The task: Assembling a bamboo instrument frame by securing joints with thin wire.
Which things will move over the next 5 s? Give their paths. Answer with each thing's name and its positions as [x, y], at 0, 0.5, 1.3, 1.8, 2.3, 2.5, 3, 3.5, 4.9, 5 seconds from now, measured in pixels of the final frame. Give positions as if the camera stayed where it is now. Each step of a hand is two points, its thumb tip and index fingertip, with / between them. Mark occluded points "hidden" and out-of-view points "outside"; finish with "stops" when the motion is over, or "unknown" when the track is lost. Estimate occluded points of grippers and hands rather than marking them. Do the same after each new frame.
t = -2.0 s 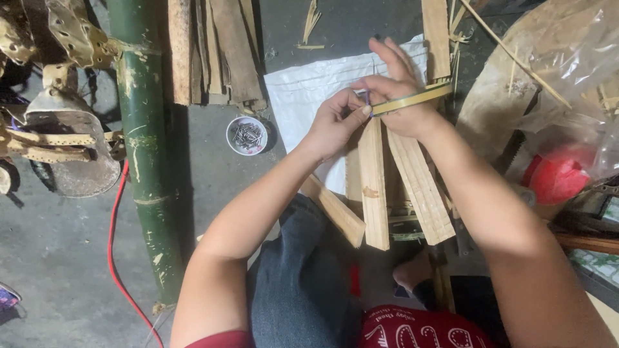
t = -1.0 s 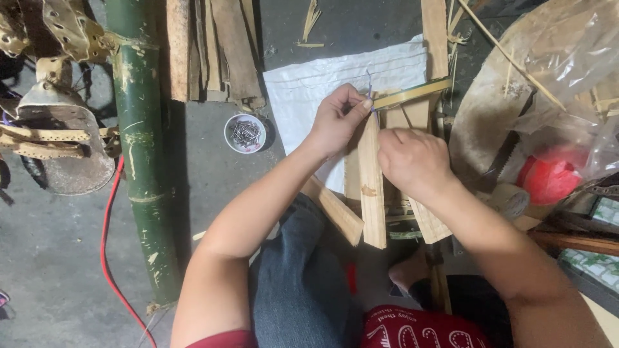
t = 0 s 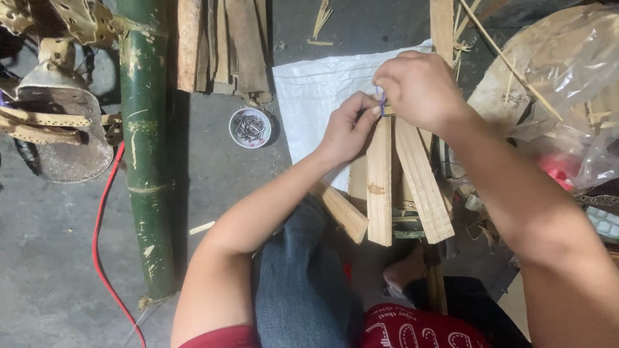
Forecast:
bamboo strip hoop: [390, 110] [393, 109] [420, 101] [418, 97] [419, 101] [419, 98] [424, 95] [429, 100] [450, 100] [451, 99]
left hand: [377, 109]/[376, 115] [382, 106]/[378, 111] [382, 108]/[378, 108] [378, 103]/[375, 104] [378, 105]/[376, 106] [378, 101]/[376, 104] [375, 101]/[376, 103] [384, 89]/[388, 98] [368, 103]/[371, 110] [369, 103]/[373, 111]
right hand: [386, 79]/[377, 80] [385, 75]/[381, 67] [385, 91]/[371, 80] [391, 120]/[391, 116] [386, 136]/[382, 141] [380, 133]/[375, 137] [380, 125]/[370, 132] [377, 121]/[369, 124] [383, 105]/[375, 102] [384, 107]/[377, 104]

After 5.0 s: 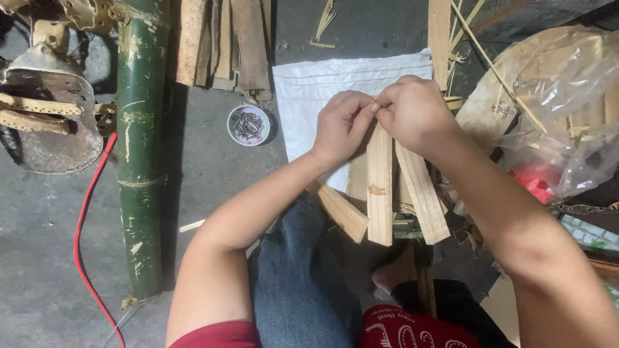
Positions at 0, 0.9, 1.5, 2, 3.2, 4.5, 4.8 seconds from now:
bamboo strip hoop: [452, 102] hidden hidden [390, 113] [418, 108] stops
right hand: [385, 108]/[378, 104] [388, 101]/[379, 104] [393, 101]/[398, 111] [385, 98]/[386, 97] [370, 139]/[363, 143] [402, 113]/[398, 88] [400, 112]/[393, 100]

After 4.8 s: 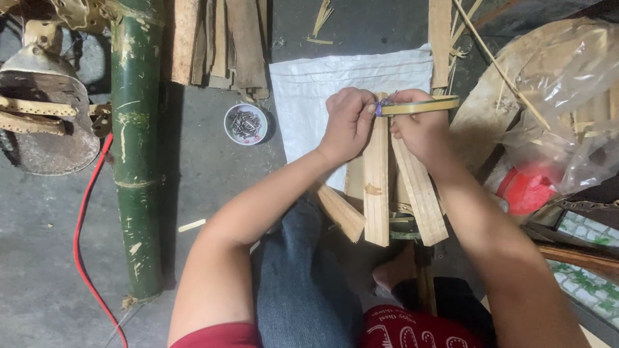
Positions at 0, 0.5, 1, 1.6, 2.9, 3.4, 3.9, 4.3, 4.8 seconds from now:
bamboo strip hoop: [419, 106] [417, 102] [416, 103] hidden hidden [448, 93] stops
thin purple wire: [379, 108] [378, 106] [375, 108] [377, 110] [379, 109] [374, 104] [371, 94] [376, 93] [377, 91]
right hand: [398, 108]/[391, 96] [392, 138]/[387, 127] [373, 127]/[374, 128] [378, 90]/[381, 92] [364, 84]/[372, 86] [375, 104]/[375, 94] [384, 100]/[380, 99] [386, 104]/[385, 104] [380, 104]/[385, 108]

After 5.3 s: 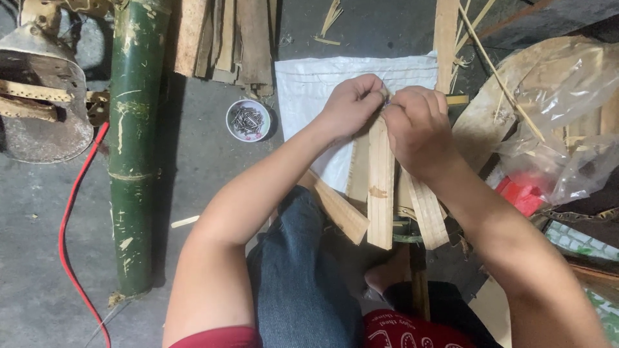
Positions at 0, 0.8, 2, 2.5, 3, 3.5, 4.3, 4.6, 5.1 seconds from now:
bamboo strip hoop: [457, 100] [457, 105] [384, 112] [383, 113] [398, 119] [396, 118] [402, 118] [402, 118] hidden
left hand: [380, 96]/[385, 105] [381, 91]/[387, 98] [379, 88]/[383, 92] [375, 108]/[372, 94] [388, 114]/[387, 115] [381, 116]/[380, 122] [377, 118]/[383, 117] [378, 118]/[383, 117] [380, 113]/[384, 113]
right hand: [385, 109]/[390, 115] [390, 104]/[390, 114] [400, 105]/[400, 109] [396, 106]/[393, 104] [399, 104]/[390, 91] [393, 92]/[392, 98] [387, 99]/[384, 95] [392, 100]/[384, 101] [393, 106]/[382, 107]

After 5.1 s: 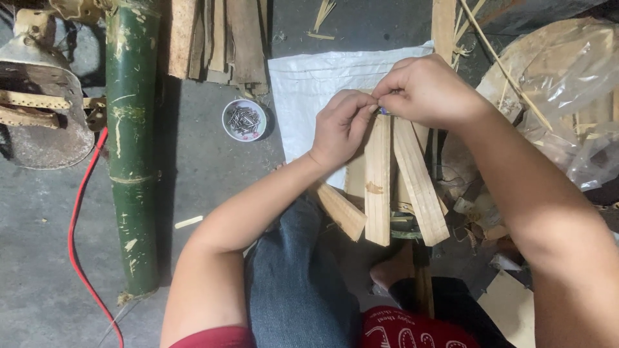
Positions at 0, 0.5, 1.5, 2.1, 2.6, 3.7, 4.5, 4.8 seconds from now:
left hand: [371, 106]/[376, 105] [374, 102]/[380, 100] [381, 109]/[380, 105] [377, 110]/[378, 110] [378, 112]/[377, 110] [369, 108]/[364, 115] [370, 103]/[378, 104] [370, 102]/[378, 102]
right hand: [385, 98]/[375, 99] [379, 110]/[379, 102] [390, 96]/[374, 95] [385, 92]/[381, 87] [390, 104]/[377, 105] [397, 108]/[388, 115] [393, 87]/[397, 105] [393, 87]/[396, 107]

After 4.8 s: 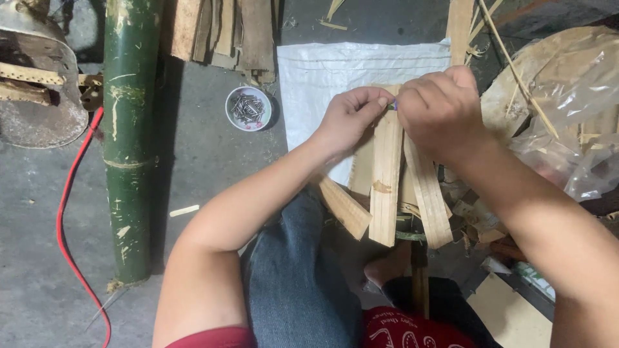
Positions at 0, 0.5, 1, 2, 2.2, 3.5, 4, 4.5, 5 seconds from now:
left hand: [386, 100]/[394, 101] [391, 102]/[396, 97] [389, 104]/[391, 107] [389, 109]/[390, 112] [388, 109]/[389, 112] [398, 100]/[397, 99] [391, 112]/[394, 110] [400, 110]/[397, 105] [396, 109]/[396, 109]
right hand: [413, 87]/[414, 107] [406, 91]/[407, 106] [408, 93]/[397, 87] [407, 89]/[396, 93] [400, 96]/[398, 84] [399, 105]/[400, 103] [405, 99]/[400, 101] [403, 98]/[397, 100] [410, 101]/[400, 116]

